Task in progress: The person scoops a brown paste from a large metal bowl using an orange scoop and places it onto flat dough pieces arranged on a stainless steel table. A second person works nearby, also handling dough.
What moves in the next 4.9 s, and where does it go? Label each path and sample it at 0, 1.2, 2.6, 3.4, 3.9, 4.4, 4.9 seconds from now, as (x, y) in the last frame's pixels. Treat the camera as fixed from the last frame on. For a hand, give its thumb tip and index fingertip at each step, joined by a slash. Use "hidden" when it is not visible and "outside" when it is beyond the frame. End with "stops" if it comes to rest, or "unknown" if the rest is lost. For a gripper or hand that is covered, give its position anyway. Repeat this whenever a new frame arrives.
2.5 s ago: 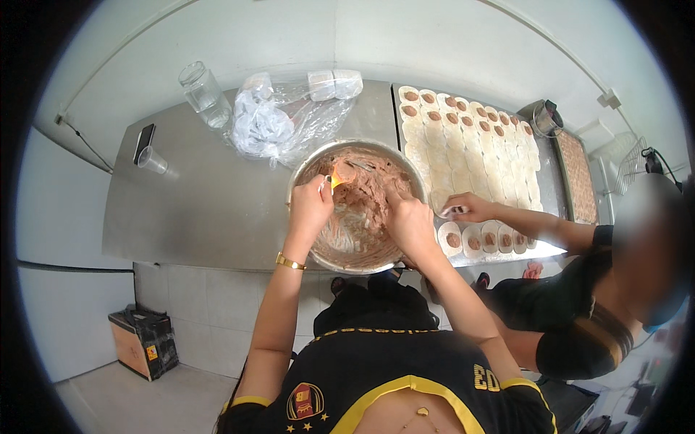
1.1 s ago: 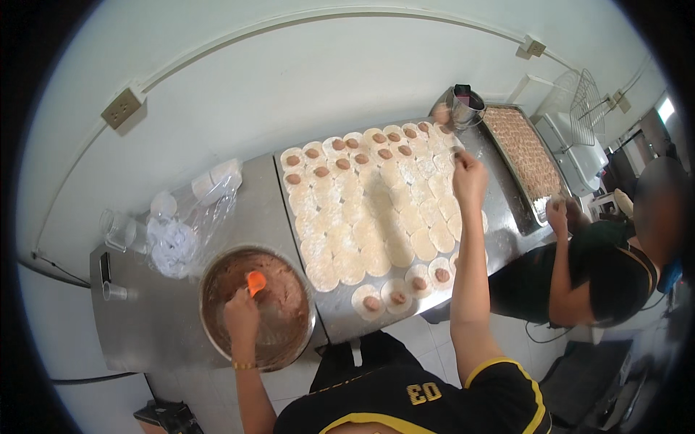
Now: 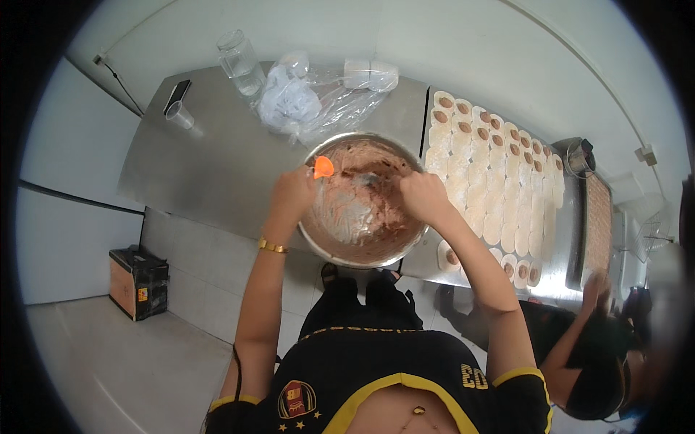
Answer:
orange measuring scoop: (323, 167) (350, 162) (352, 184) (349, 167) (349, 176) (350, 170) (357, 170)
metal spoon: (384, 182) (367, 167) (375, 192) (378, 187) stops
left hand: (313, 177)/(311, 179) (334, 159)/(334, 173) (337, 184)/(332, 188) (328, 171)/(325, 183) (333, 179)/(329, 182) (335, 176)/(331, 178) (344, 178)/(340, 177)
right hand: (407, 190)/(403, 189) (378, 204)/(382, 180) (384, 206)/(382, 194) (386, 212)/(387, 205) (389, 216)/(390, 205) (385, 219)/(388, 200) (392, 210)/(394, 210)

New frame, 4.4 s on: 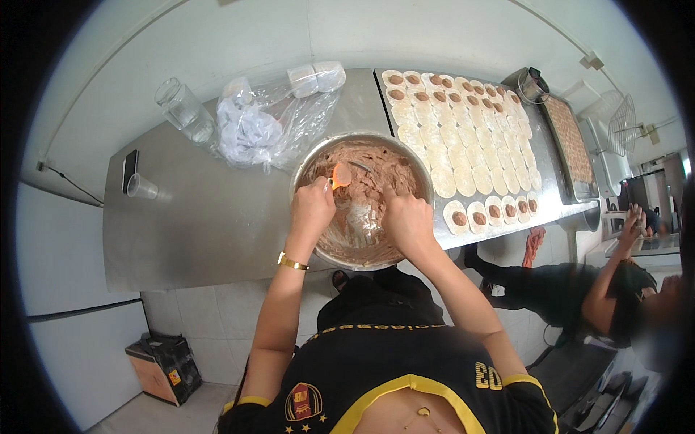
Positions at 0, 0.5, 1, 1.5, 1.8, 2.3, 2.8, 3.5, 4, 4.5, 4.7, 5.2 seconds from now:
orange measuring scoop: (340, 176) (348, 173) (353, 184) (344, 192) (347, 193) (330, 182) (343, 186) (358, 191) (350, 179) (346, 183) (344, 184) (349, 191)
metal spoon: (372, 176) (376, 180) (477, 119) (526, 114) (530, 88) (382, 177) (376, 191) (377, 191) (372, 182) (372, 181) (365, 185) (381, 191)
left hand: (328, 186)/(325, 190) (338, 185)/(333, 186) (344, 193)/(341, 195) (336, 199)/(331, 203) (336, 201)/(332, 203) (317, 191)/(315, 197) (334, 190)/(333, 191) (347, 190)/(342, 197) (339, 180)/(343, 191) (332, 184)/(337, 196) (332, 183)/(335, 196) (331, 197)/(330, 207)
right hand: (393, 209)/(389, 190) (397, 198)/(397, 197) (492, 136)/(485, 134) (533, 118)/(532, 117) (526, 99)/(522, 94) (399, 177)/(402, 178) (389, 205)/(392, 208) (393, 214)/(394, 206) (395, 215)/(391, 189) (393, 217)/(387, 187) (388, 221)/(384, 190) (392, 200)/(387, 194)

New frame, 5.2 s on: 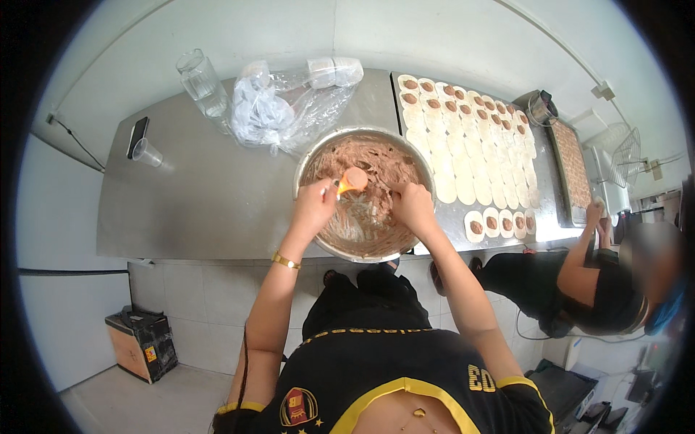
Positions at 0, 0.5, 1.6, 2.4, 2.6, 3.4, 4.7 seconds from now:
orange measuring scoop: (352, 180) (347, 171) (348, 172) (367, 162) (375, 158) (347, 175) (352, 191)
metal spoon: (383, 186) (367, 176) (379, 177) (395, 170) (406, 171) (541, 140) (369, 189)
left hand: (334, 184)/(332, 193) (335, 171)/(337, 185) (335, 177)/(333, 183) (357, 171)/(351, 175) (367, 171)/(361, 173) (341, 180)/(333, 186) (344, 194)/(339, 194)
right hand: (393, 195)/(389, 189) (380, 216)/(382, 187) (394, 215)/(395, 192) (417, 192)/(413, 183) (425, 180)/(416, 179) (548, 147)/(549, 145) (383, 199)/(385, 200)

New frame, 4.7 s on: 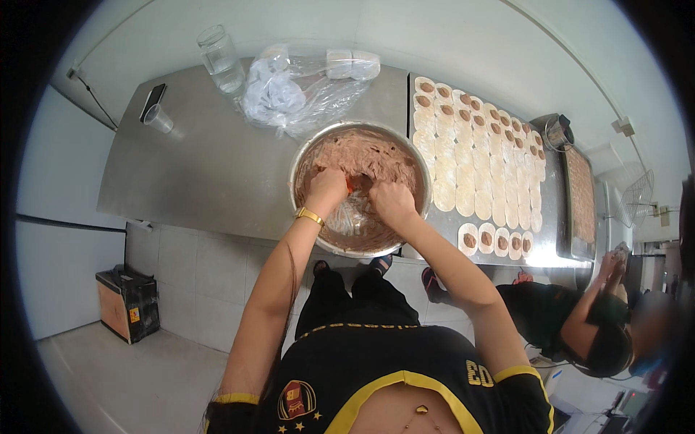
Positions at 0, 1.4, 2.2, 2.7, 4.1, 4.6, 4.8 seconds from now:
orange measuring scoop: (350, 184) (349, 165) (348, 167) (341, 168) (341, 157) (350, 156) (353, 154)
metal spoon: (367, 184) (369, 167) (372, 172) (366, 171) (381, 161) (388, 161) (379, 162)
left hand: (341, 186)/(337, 185) (336, 161)/(338, 175) (335, 163)/(336, 178) (326, 167)/(329, 181) (325, 163)/(322, 169) (337, 161)/(332, 167) (340, 160)/(335, 166)
right hand: (379, 197)/(381, 198) (388, 208)/(386, 176) (387, 210)/(388, 179) (379, 211)/(380, 182) (398, 198)/(394, 177) (405, 197)/(400, 174) (398, 200)/(393, 177)

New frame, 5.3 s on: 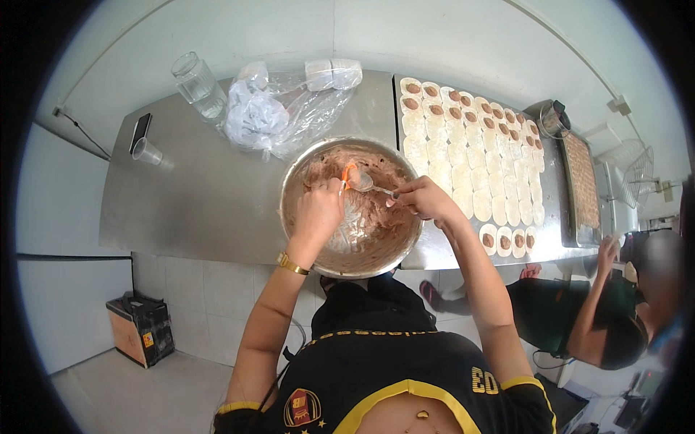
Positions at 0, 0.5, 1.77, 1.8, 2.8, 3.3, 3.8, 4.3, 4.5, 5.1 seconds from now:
orange measuring scoop: (347, 175) (341, 196) (317, 203) (314, 203) (316, 198) (311, 189) (317, 192) (314, 196) (312, 198) (318, 186)
metal spoon: (378, 189) (467, 105) (324, 191) (321, 192) (356, 193) (353, 190) (343, 193) (339, 195) (338, 194) (355, 183)
left hand: (339, 191)/(334, 192) (335, 203)/(330, 205) (310, 207)/(307, 211) (307, 207)/(304, 211) (301, 202)/(303, 213) (299, 193)/(305, 207) (303, 192)/(309, 208) (300, 195)/(305, 212) (297, 198)/(302, 215) (306, 196)/(302, 201)
right hand: (401, 199)/(394, 201) (466, 136)/(463, 127) (337, 198)/(341, 195) (337, 203)/(341, 201) (384, 207)/(372, 196) (378, 227)/(371, 196) (373, 227)/(364, 195) (366, 234)/(357, 203) (365, 234)/(358, 203) (384, 223)/(376, 201)

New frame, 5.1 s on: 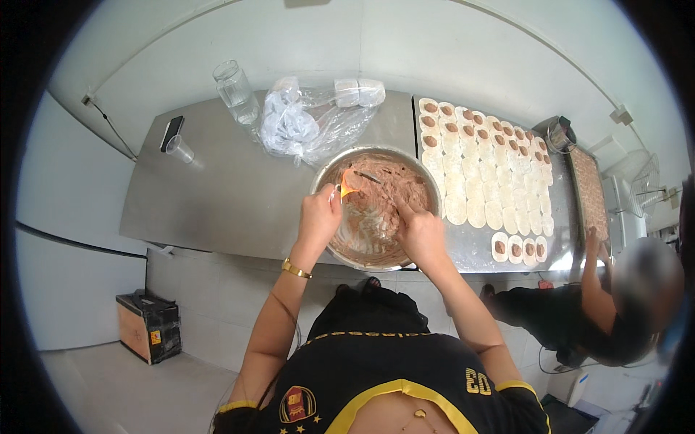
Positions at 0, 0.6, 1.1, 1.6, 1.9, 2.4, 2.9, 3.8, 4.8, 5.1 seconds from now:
orange measuring scoop: (347, 184) (355, 181) (362, 186) (342, 198) (349, 204) (362, 201) (361, 186) (366, 185) (368, 187) (372, 182)
metal spoon: (381, 183) (385, 180) (419, 179) (473, 144) (458, 131) (375, 201) (379, 190) (387, 186) (386, 189) (392, 184)
left hand: (337, 193)/(333, 198) (342, 194)/(339, 196) (350, 195)/(345, 194) (331, 209)/(328, 207) (339, 209)/(335, 211) (355, 203)/(352, 204) (353, 184)/(349, 195) (352, 184)/(353, 196) stops
right hand: (406, 220)/(399, 200) (408, 206)/(407, 197) (437, 195)/(428, 193) (479, 157)/(477, 152) (464, 150)/(455, 144) (386, 210)/(388, 210) (394, 220)/(396, 204) (405, 218)/(403, 192) (396, 224)/(399, 204) (405, 221)/(406, 198)

